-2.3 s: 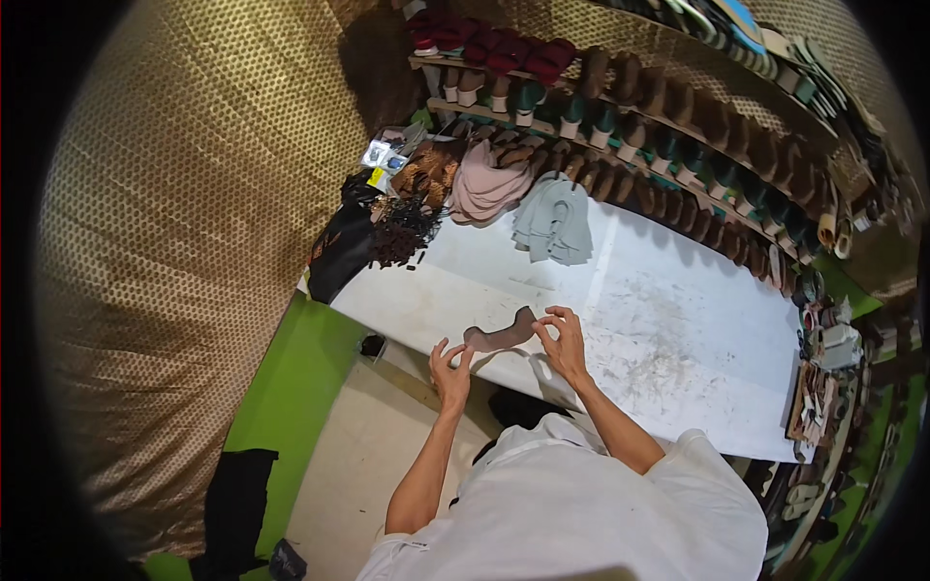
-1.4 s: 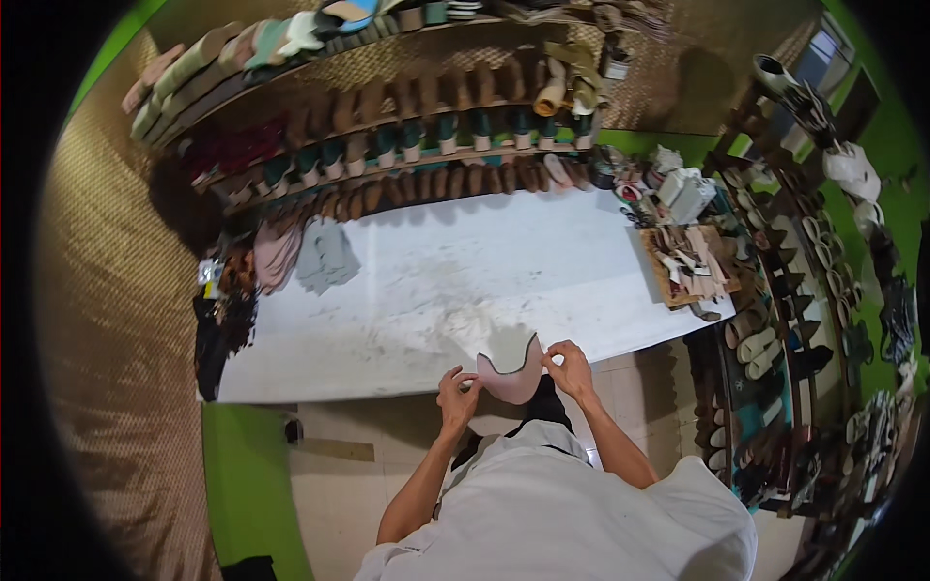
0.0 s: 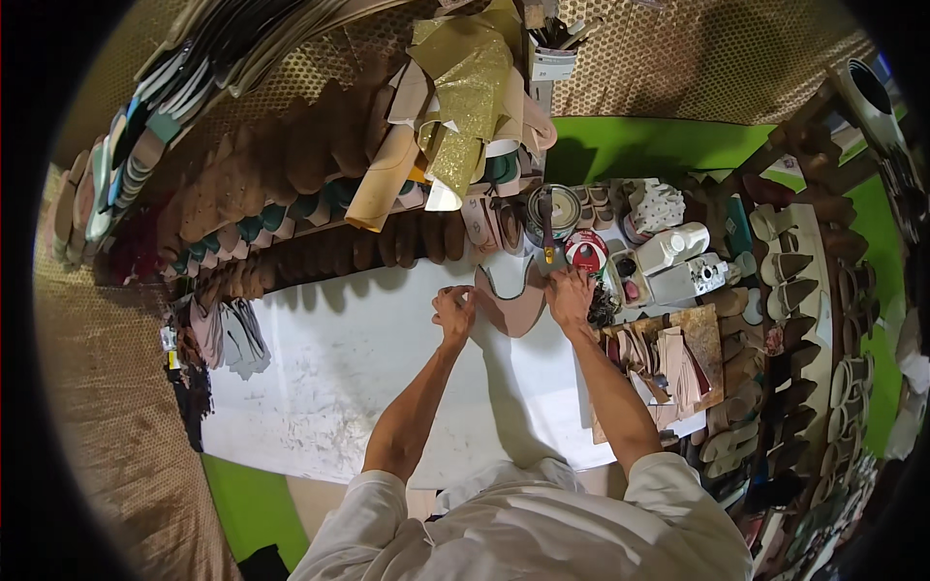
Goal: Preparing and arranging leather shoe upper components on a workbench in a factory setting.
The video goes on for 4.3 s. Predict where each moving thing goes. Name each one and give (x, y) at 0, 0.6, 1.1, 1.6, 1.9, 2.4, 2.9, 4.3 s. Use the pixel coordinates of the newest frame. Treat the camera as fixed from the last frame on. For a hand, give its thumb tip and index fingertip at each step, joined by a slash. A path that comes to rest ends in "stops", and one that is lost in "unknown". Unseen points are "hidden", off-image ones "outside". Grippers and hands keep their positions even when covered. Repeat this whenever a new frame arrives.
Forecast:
pink U-shaped leather shoe upper: hidden hidden hidden hidden hidden hidden (220, 329) (203, 346)
left hand: (475, 290)/(470, 291) (504, 321)/(484, 287) (470, 360)/(435, 325) (357, 460)/(315, 450) (314, 495)/(280, 495) (267, 465)/(237, 460) (242, 438)/(216, 427) (219, 381)/(202, 359)
right hand: (545, 289)/(552, 276) (518, 320)/(535, 290) (499, 347)/(513, 317) (374, 426)/(372, 404) (325, 455)/(320, 439) (247, 392)/(245, 383) (218, 342)/(216, 336) (203, 369)/(196, 363)

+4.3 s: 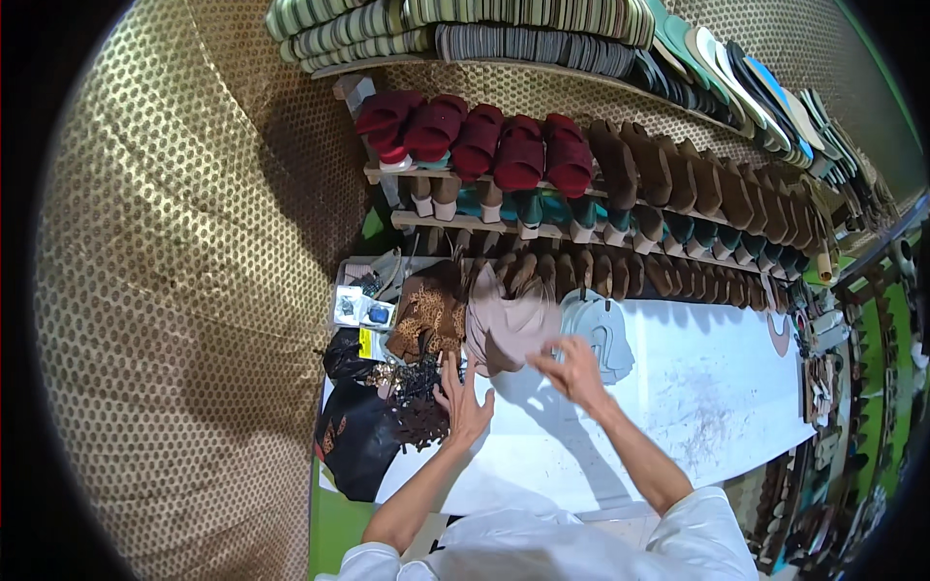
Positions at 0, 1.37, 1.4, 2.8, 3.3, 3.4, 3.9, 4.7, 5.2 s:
pink U-shaped leather shoe upper: (516, 337) (547, 481) (548, 481) (537, 476) (545, 480) stops
left hand: (493, 395)/(472, 357) (519, 490)/(510, 475) (516, 489)/(507, 474) (461, 430)/(463, 417) (520, 475)/(521, 461) (521, 474)/(521, 459) (531, 481)/(515, 443) (528, 485)/(513, 444) unknown
right hand: (540, 371)/(531, 360) (557, 489)/(562, 477) (556, 489)/(561, 478) (544, 472)/(550, 463) (554, 479)/(572, 462) (552, 480)/(573, 461) (544, 489)/(571, 455) (550, 484)/(574, 449) unknown

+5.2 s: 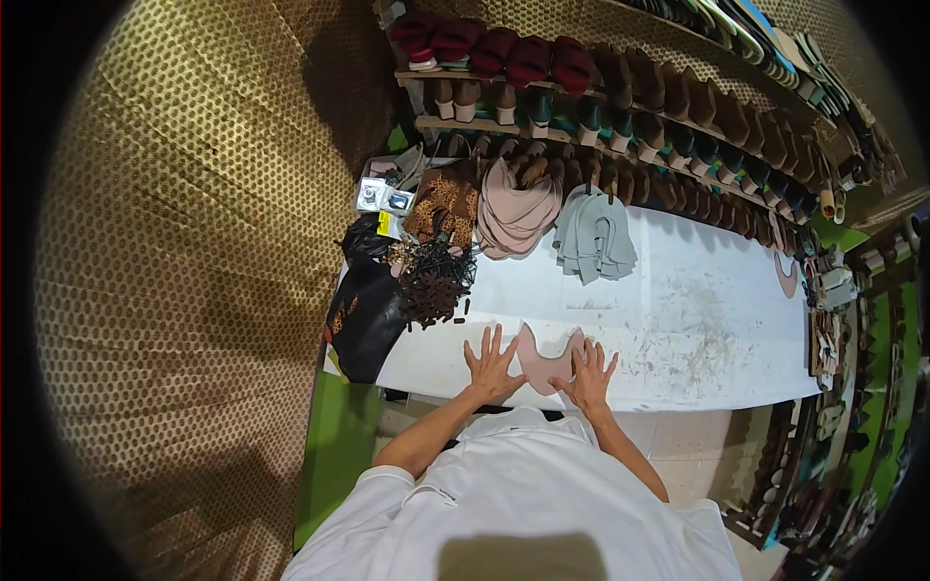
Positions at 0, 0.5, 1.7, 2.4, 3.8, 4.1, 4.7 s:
small dark brown tassel piece: (466, 305) (466, 305) (466, 305) (466, 305) (474, 307) (497, 323) (548, 368)

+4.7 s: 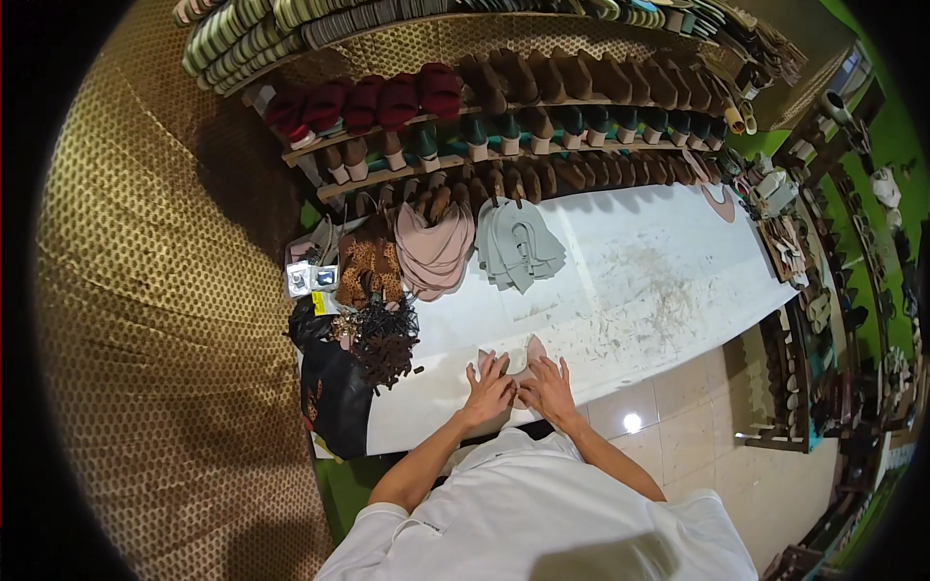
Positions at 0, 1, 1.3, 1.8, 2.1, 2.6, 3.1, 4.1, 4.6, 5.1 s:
small dark brown tassel piece: (516, 383) (552, 362) (551, 361) (547, 357) (546, 357) (539, 360) (541, 361) hidden hidden hidden
left hand: (510, 393)/(509, 388) (496, 387)/(481, 369) (494, 388)/(471, 365) (488, 375)/(482, 372) (484, 375)/(478, 373) (481, 382)/(471, 374) (482, 389)/(472, 383) (444, 399)/(439, 397) (423, 368)/(416, 362) (387, 343)/(381, 341)
right hand: (519, 395)/(523, 386) (551, 366)/(556, 363) (552, 364)/(558, 352) (544, 360)/(549, 357) (543, 358)/(547, 355) (554, 356)/(556, 349) (547, 367)/(551, 356) (460, 360)/(463, 349) (531, 360)/(537, 352) (520, 357)/(532, 345)

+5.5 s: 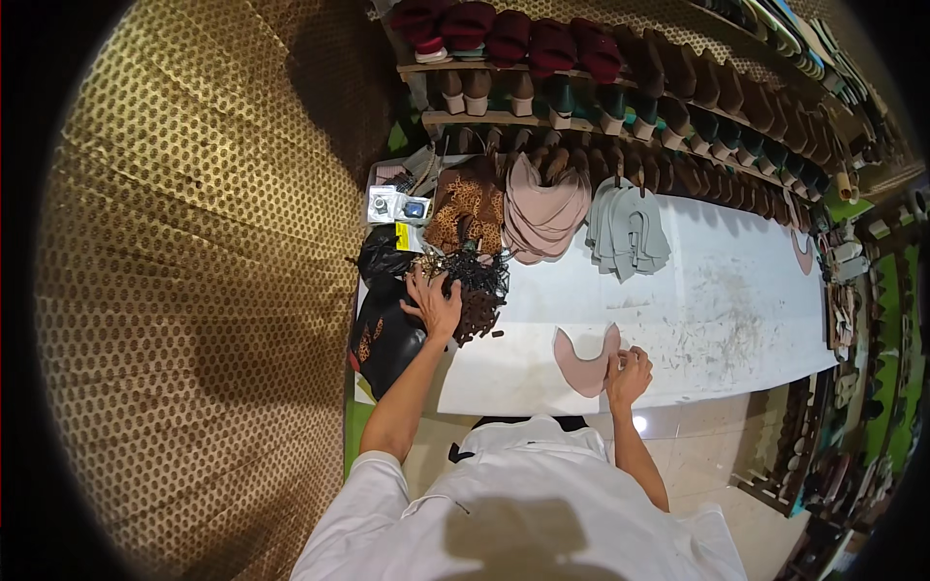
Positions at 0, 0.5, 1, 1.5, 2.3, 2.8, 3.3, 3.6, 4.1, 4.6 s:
pink U-shaped leather shoe upper: (587, 375) (615, 366) (611, 365) (614, 364) (641, 365) (652, 370) stops
small tangle of black cords: hidden hidden (427, 254) (442, 236) (546, 365) (540, 369) (544, 350) (562, 356) (567, 351) (568, 347)
thin black cord: hidden hidden hidden hidden hidden hidden hidden (522, 363) (536, 399) (536, 401)
left hand: (460, 284)/(445, 275) (463, 273)/(454, 269) (445, 246)/(433, 241) (448, 224)/(436, 217) (528, 381)/(531, 360) (522, 358)/(523, 339) (519, 332)/(521, 322) (489, 358)/(488, 354) (493, 406)/(492, 396) (523, 370)/(521, 349)
right hand: (614, 355)/(624, 353) (661, 355)/(669, 353) (630, 348)/(642, 340) (639, 358)/(649, 358) (646, 352)/(649, 344) (539, 350)/(548, 347) (535, 330)/(532, 330) (560, 357)/(559, 356) (569, 394)/(574, 390) (561, 353)/(570, 350)

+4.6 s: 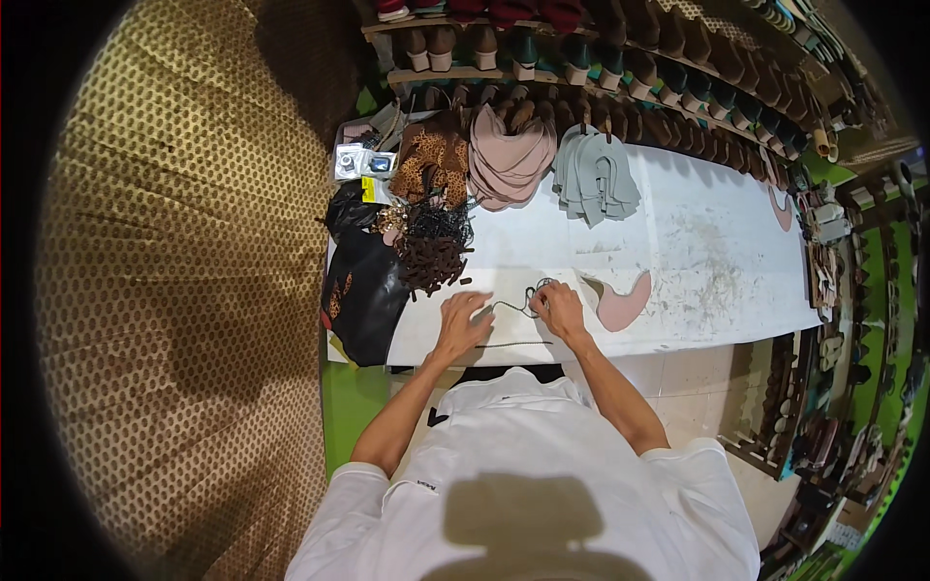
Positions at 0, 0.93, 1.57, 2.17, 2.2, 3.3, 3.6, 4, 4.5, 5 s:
thin black cord: hidden hidden (540, 264) (535, 277) (535, 278) (501, 333) (502, 332) (508, 332) (503, 339) (502, 339)
left hand: (492, 319)/(489, 297) (533, 241)/(537, 216) (533, 265)/(534, 246) (536, 277)/(541, 259) (534, 278)/(539, 260) (472, 347)/(465, 338) (464, 347)/(462, 336) (461, 343)/(459, 338) (453, 347)/(452, 342) (463, 334)/(462, 327)
right hand: (531, 301)/(540, 298) (540, 231)/(537, 228) (554, 261)/(545, 257) (540, 266)/(533, 261) (539, 267)/(532, 262) (534, 330)/(534, 326) (546, 334)/(545, 327) (557, 327)/(559, 325) (553, 334)/(554, 332) (543, 320)/(550, 317)

